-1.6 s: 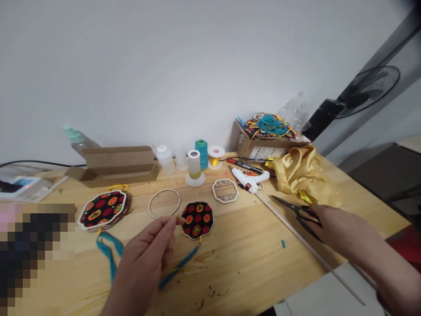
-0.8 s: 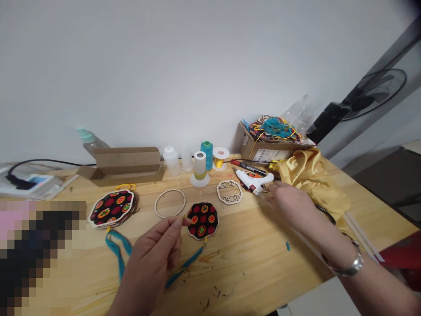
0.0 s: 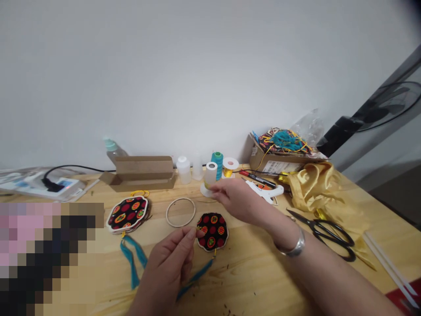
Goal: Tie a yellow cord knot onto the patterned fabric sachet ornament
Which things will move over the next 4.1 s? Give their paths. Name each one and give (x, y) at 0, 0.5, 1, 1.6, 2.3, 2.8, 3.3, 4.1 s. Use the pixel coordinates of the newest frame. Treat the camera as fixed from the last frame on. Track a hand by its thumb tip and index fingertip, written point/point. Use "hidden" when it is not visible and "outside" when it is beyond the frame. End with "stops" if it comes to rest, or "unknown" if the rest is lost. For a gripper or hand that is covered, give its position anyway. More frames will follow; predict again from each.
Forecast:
yellow cord: (199, 228) (199, 232) (200, 231) (182, 214) (216, 220) (218, 219) (213, 212) (216, 218)
white spool of gold thread: (210, 178) (208, 176) (208, 169) stops
left hand: (195, 231)/(201, 236) (196, 232)/(203, 242) (198, 232)/(205, 241) (179, 211)/(197, 212) (210, 220)/(218, 202) (218, 223)/(223, 230) (212, 217)/(215, 228) (217, 222)/(220, 225)
right hand: (216, 192)/(211, 195) (204, 187)/(213, 182) (204, 180)/(213, 177) (197, 287)/(187, 273) (222, 228)/(220, 239) (224, 210)/(225, 217) (219, 197)/(217, 216) (216, 210)/(219, 223)

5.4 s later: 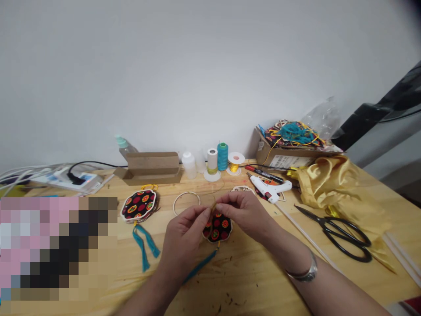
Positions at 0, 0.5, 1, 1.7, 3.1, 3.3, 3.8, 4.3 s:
yellow cord: (213, 205) (217, 208) (222, 209) (213, 204) (212, 208) stops
left hand: (211, 211)/(216, 210) (213, 215)/(214, 218) (208, 218)/(209, 222) (205, 209)/(209, 198) (212, 210)/(214, 210) (212, 210)/(214, 210) (210, 208)/(211, 210) (210, 209)/(211, 213)
right hand: (217, 208)/(212, 209) (222, 203)/(221, 202) (228, 192)/(224, 193) (216, 208)/(213, 209) (218, 210)/(212, 212) stops

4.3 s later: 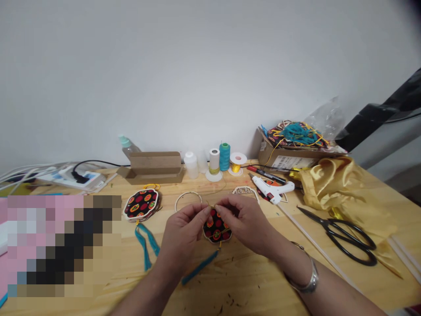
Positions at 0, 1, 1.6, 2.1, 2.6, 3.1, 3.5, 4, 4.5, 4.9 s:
yellow cord: (213, 209) (212, 214) (208, 220) (212, 209) (216, 211) (215, 208) (214, 210) (219, 207) (221, 208) (212, 210)
left hand: (212, 208)/(213, 213) (209, 208)/(210, 213) (197, 199)/(193, 205) (214, 210)/(215, 214) (218, 214)/(221, 214) (216, 212)/(219, 216) (216, 213)/(218, 219) (214, 211)/(218, 215) (223, 222)/(227, 227) (217, 215)/(216, 203)
right hand: (220, 208)/(214, 214) (212, 214)/(211, 220) (223, 231)/(227, 241) (213, 211)/(213, 206) (216, 208)/(219, 211) (218, 205)/(219, 212) (216, 210)/(217, 213) (226, 197)/(225, 204) (221, 199)/(225, 206) (216, 209)/(219, 216)

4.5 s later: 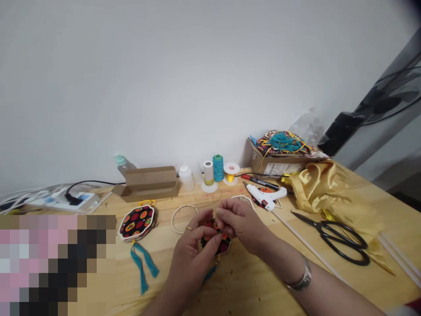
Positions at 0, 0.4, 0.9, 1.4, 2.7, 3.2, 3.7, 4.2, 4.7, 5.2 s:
yellow cord: (216, 219) (207, 222) (212, 223) (210, 223) (203, 228) (211, 224) (213, 222) (212, 224) (217, 220) (213, 219)
left hand: (219, 233)/(223, 238) (212, 227)/(211, 215) (213, 224)/(216, 228) (213, 225)/(214, 229) (204, 219)/(202, 223) (215, 225)/(217, 227) (215, 227)/(218, 232) (214, 226)/(216, 231) (214, 228)/(217, 234) (211, 228)/(212, 223)
right hand: (215, 211)/(220, 217) (211, 221)/(215, 228) (213, 219)/(214, 225) (211, 222)/(213, 225) (207, 241)/(211, 242) (212, 220)/(215, 226) (214, 217)/(216, 225) (214, 223)/(215, 227) (221, 210)/(221, 217) (214, 217)/(218, 222)

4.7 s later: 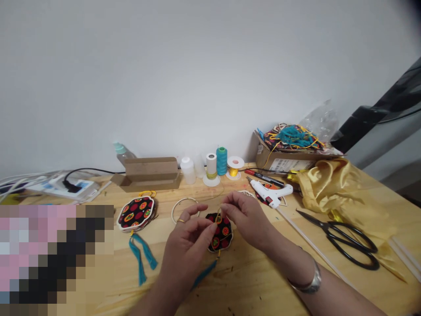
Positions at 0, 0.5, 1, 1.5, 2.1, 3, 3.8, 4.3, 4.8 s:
yellow cord: (219, 216) (215, 215) (214, 218) (214, 222) (210, 218) (208, 219) (214, 218) (216, 217) (211, 216)
left hand: (216, 224)/(218, 230) (213, 225)/(214, 219) (215, 224)/(219, 223) (217, 224)/(219, 228) (208, 216)/(209, 219) (212, 219)/(212, 221) (217, 222)/(219, 224) (216, 223)/(219, 225) (213, 222)/(216, 224)
right hand: (224, 206)/(224, 212) (217, 213)/(220, 218) (217, 217)/(217, 221) (215, 220)/(215, 223) (215, 224)/(220, 238) (211, 220)/(212, 213) (215, 218)/(215, 223) (215, 214)/(218, 222) (212, 212)/(214, 220)

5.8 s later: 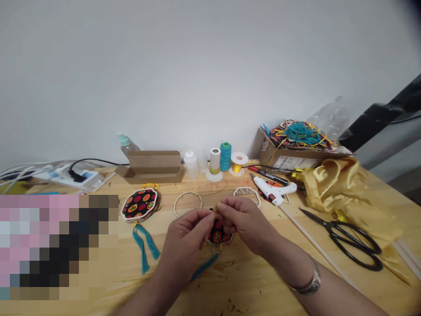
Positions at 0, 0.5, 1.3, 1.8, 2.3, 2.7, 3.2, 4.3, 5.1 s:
left hand: (217, 214)/(219, 220) (217, 215)/(220, 219) (220, 225)/(225, 232) (218, 218)/(220, 208) (220, 216)/(223, 220) (219, 218)/(222, 222) (213, 210)/(213, 214) (218, 214)/(221, 217) (220, 217)/(223, 223)
right hand: (216, 205)/(221, 218) (214, 210)/(218, 216) (224, 197)/(226, 204) (217, 208)/(222, 215) (217, 211)/(218, 216) (215, 213)/(218, 218) (220, 210)/(223, 221) (216, 211)/(216, 217) (219, 209)/(221, 217)

